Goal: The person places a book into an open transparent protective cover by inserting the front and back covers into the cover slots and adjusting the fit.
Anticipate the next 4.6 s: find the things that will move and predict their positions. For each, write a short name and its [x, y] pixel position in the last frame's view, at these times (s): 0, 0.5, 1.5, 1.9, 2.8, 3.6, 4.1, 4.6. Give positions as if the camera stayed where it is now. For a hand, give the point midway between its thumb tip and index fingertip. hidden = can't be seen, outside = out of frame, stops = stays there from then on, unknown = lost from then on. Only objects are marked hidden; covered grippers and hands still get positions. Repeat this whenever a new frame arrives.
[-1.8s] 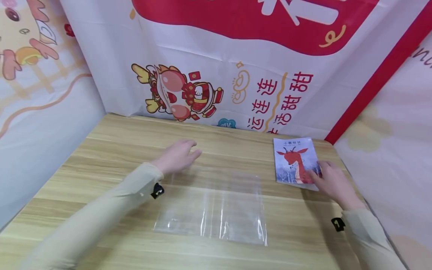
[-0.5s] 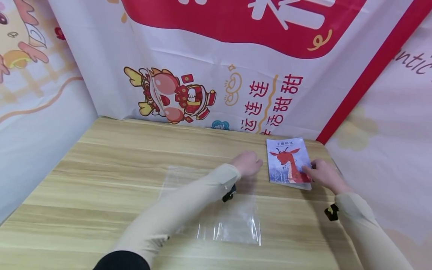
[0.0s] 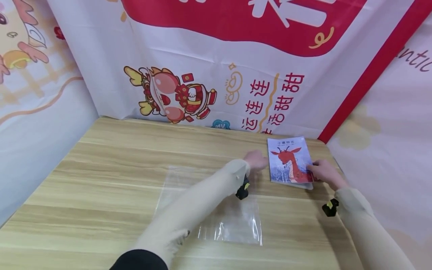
left hand: [260, 162] [262, 162] [266, 161] [268, 162] [267, 168] stops

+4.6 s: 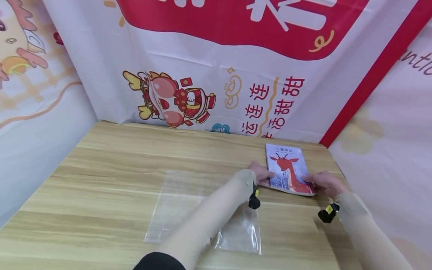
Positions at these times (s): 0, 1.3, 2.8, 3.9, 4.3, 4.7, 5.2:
book with red deer cover: [288, 169] [291, 166] [285, 165] [272, 163] [266, 165] [260, 165] [250, 171]
left hand: [267, 173] [270, 172] [263, 169] [249, 168] [243, 170] [235, 172] [226, 177]
right hand: [301, 178] [303, 176] [296, 175] [285, 173] [279, 173] [274, 174] [266, 179]

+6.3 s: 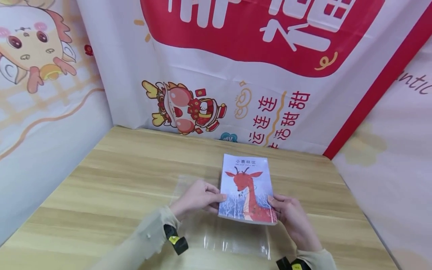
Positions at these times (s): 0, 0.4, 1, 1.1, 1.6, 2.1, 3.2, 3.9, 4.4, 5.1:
book with red deer cover: [247, 188] [244, 199] [242, 212] stops
left hand: [224, 199] [220, 204] [216, 214] [216, 215] [217, 214] [217, 214] [217, 214] [214, 213] stops
right hand: [264, 194] [260, 205] [256, 221] [256, 224] [255, 223] [255, 223] [256, 223] [255, 221] [257, 218] [257, 217]

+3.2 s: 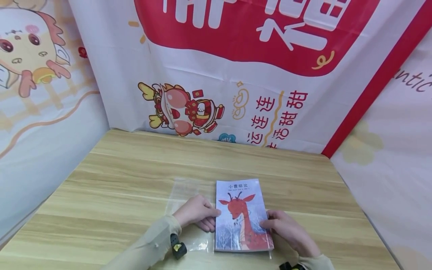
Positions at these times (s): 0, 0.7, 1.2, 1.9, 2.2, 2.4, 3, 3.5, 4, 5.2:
right hand: [256, 224] [255, 222] [257, 220] [257, 219] [257, 217] [258, 215] [259, 210] [259, 209] [259, 208] [249, 208]

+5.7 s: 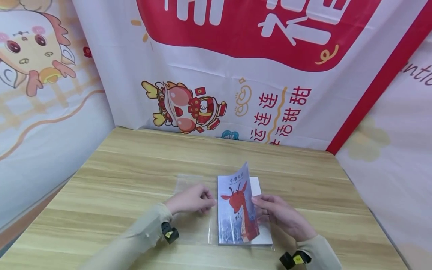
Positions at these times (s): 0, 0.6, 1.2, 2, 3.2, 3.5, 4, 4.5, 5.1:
left hand: [211, 204] [196, 191] [195, 202] unknown
right hand: [248, 199] [243, 196] [241, 196] [236, 192] [232, 193] [231, 193] [229, 193] stops

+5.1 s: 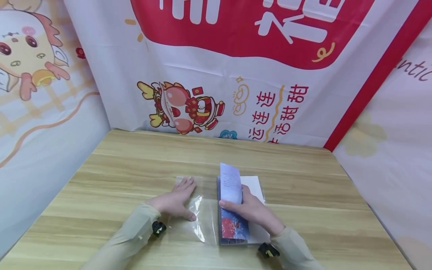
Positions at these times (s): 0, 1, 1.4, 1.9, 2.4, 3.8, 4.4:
right hand: [227, 193] [223, 197] [221, 197] [216, 198] [211, 196] [214, 194] [214, 194]

